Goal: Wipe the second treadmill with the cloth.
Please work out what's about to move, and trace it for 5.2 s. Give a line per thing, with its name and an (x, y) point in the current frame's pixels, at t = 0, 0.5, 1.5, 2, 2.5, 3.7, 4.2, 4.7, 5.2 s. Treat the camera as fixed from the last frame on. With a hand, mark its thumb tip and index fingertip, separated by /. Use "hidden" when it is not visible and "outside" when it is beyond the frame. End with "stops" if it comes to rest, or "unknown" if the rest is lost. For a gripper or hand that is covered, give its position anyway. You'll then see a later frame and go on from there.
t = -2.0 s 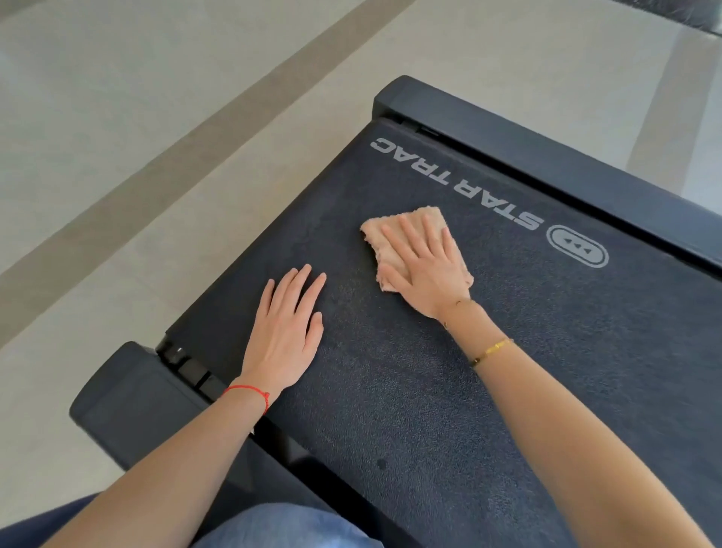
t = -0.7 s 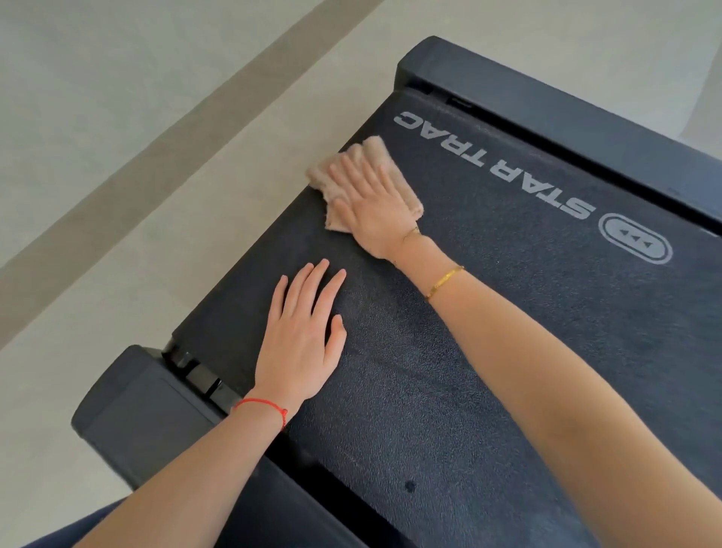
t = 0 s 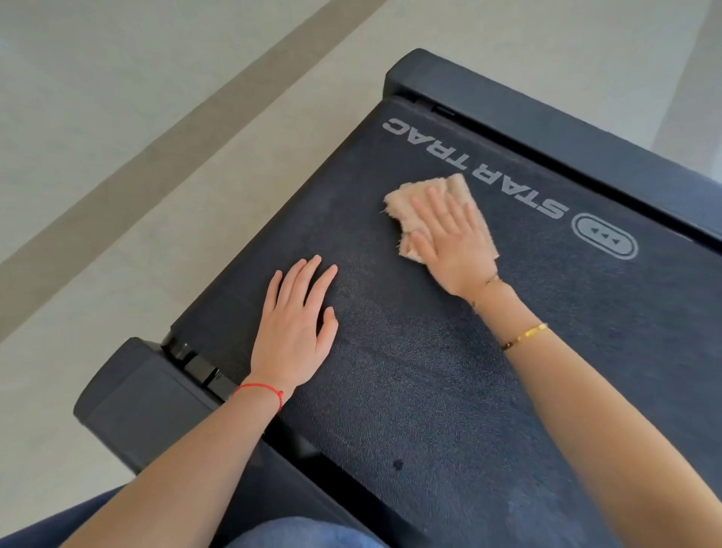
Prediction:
beige cleaning cloth: (440, 220) (421, 328) (428, 324) (488, 277) (533, 244) (389, 425) (329, 364) (315, 251) (377, 252)
left hand: (326, 307)/(327, 270) (325, 307)/(328, 271) (324, 307)/(327, 269) (324, 307)/(327, 270) (351, 279)/(347, 240) (286, 328)/(291, 286) (241, 342)/(231, 304) (252, 342)/(234, 302) (252, 340)/(234, 299)
right hand: (421, 230)/(423, 196) (408, 350)/(399, 306) (401, 341)/(401, 299) (458, 276)/(469, 243) (510, 238)/(523, 209) (375, 463)/(355, 413) (306, 396)/(292, 351) (284, 270)/(280, 234) (350, 264)/(350, 227)

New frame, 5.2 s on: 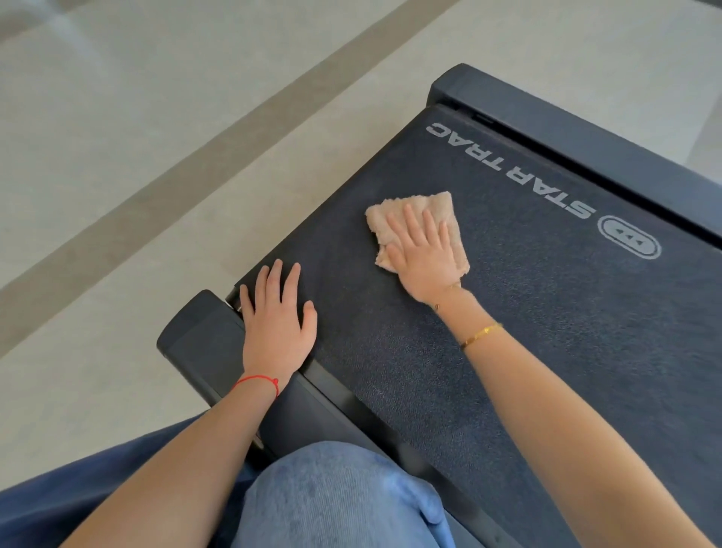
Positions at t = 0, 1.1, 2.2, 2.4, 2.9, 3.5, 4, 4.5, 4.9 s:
beige cleaning cloth: (417, 235) (533, 353) (513, 429) (550, 395) (580, 254) (565, 204) (627, 249) (585, 346) (557, 386)
left hand: (305, 300)/(292, 265) (374, 311)/(377, 276) (380, 317)/(385, 283) (418, 316)/(423, 281) (449, 305)/(450, 268) stops
right hand: (393, 243)/(395, 212) (505, 364)/(509, 324) (478, 440)/(483, 394) (519, 403)/(524, 362) (554, 245)/(560, 225) (541, 196)/(550, 180) (602, 241)/(615, 219) (556, 355)/(563, 319) (526, 393)/(532, 353)

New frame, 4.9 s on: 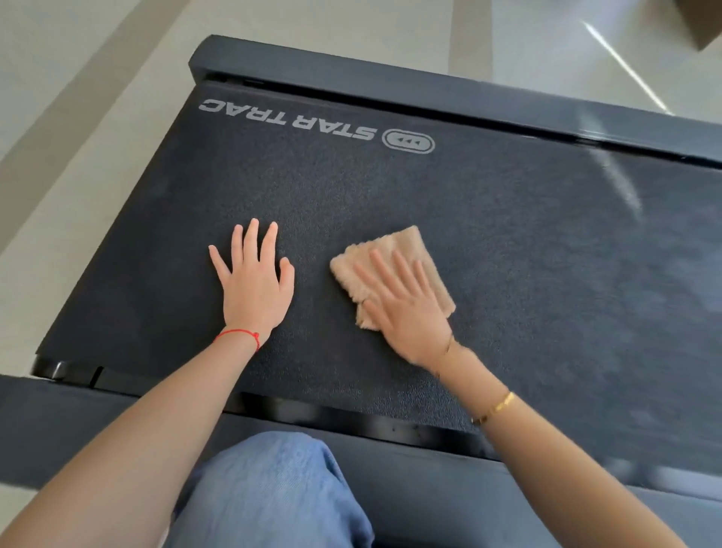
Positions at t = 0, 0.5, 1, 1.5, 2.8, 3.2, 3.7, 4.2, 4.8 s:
beige cleaning cloth: (391, 279) (422, 287) (448, 278) (474, 318) (492, 210) (482, 220) (391, 155) (475, 190) (499, 235)
left hand: (280, 260)/(268, 226) (284, 263)/(281, 232) (283, 263)/(280, 231) (289, 270)/(288, 238) (379, 259)/(372, 225) stops
right hand: (371, 298)/(364, 263) (395, 300)/(394, 264) (422, 288)/(422, 254) (451, 331)/(449, 293) (468, 212)/(466, 187) (464, 234)/(458, 205) (376, 165)/(369, 148) (454, 196)/(447, 173) (476, 247)/(468, 218)

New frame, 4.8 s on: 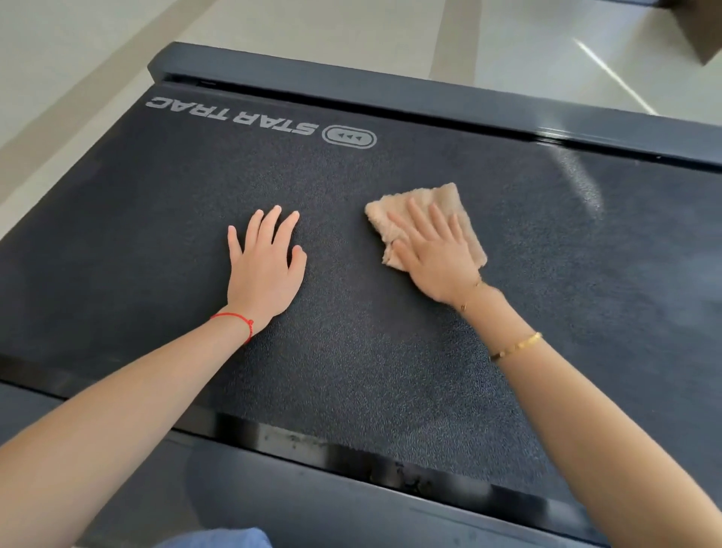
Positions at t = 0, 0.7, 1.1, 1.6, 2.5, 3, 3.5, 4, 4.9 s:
beige cleaning cloth: (426, 227) (414, 327) (478, 307) (466, 343) (482, 161) (514, 156) (479, 248) (445, 378) (578, 328)
left hand: (294, 245)/(290, 212) (314, 268)/(309, 231) (336, 287)/(332, 248) (337, 286)/(334, 246) (373, 241)/(367, 207) (374, 239)/(366, 203) (372, 239)/(368, 204) (375, 241)/(373, 209) (420, 273)/(421, 237)
right hand: (399, 239)/(396, 209) (388, 353)/(377, 311) (450, 322)/(448, 283) (440, 364)/(433, 320) (458, 160)/(461, 142) (487, 153)/(493, 136) (461, 265)/(452, 231) (426, 410)/(408, 360) (545, 335)/(549, 296)

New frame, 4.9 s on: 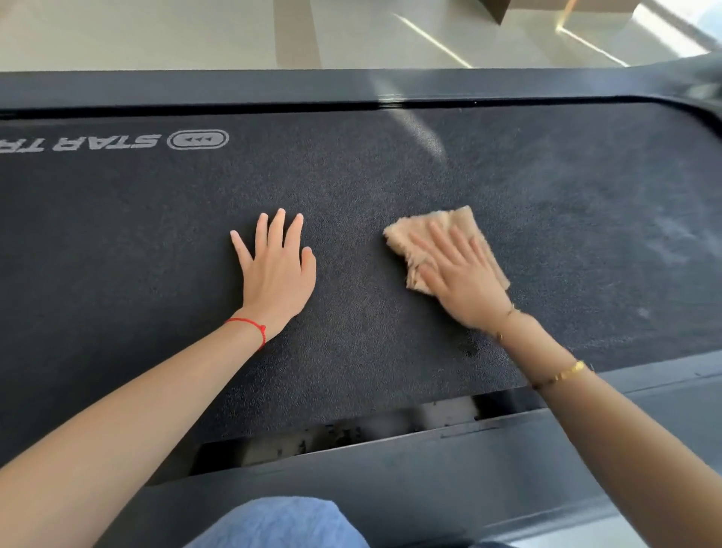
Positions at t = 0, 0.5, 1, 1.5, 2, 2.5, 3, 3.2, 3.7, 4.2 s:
beige cleaning cloth: (444, 251) (431, 320) (416, 194) (411, 126) (439, 144) (445, 248) (449, 319) (470, 290) (454, 331) (469, 268)
left hand: (304, 248)/(295, 214) (344, 239)/(336, 206) stops
right hand: (423, 266)/(417, 232) (419, 349)/(396, 311) (396, 208)/(384, 182) (395, 127)/(387, 116) (421, 147)/(421, 126) (436, 269)/(415, 240) (440, 351)/(413, 316) (457, 314)/(438, 277) (444, 368)/(418, 330) (447, 288)/(432, 254)

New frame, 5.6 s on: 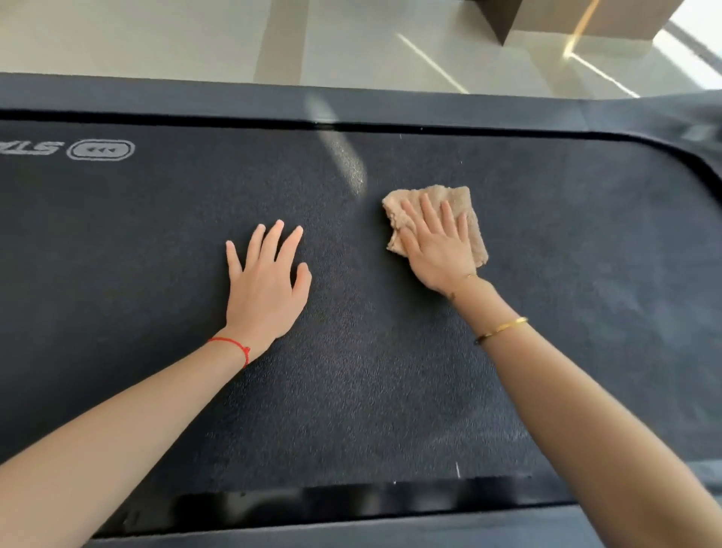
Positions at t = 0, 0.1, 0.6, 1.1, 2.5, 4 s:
beige cleaning cloth: (434, 225) (408, 227) (398, 158) (427, 155) (445, 289) (507, 359)
left hand: (299, 262)/(293, 226) (300, 262)/(294, 226) (300, 263)/(294, 225) (298, 261)/(294, 224) (298, 263)/(294, 227) (400, 257)/(395, 224)
right hand: (407, 227)/(408, 198) (381, 239)/(377, 208) (376, 160)/(377, 141) (405, 156)/(402, 143) (422, 307)/(412, 269) (487, 384)/(468, 340)

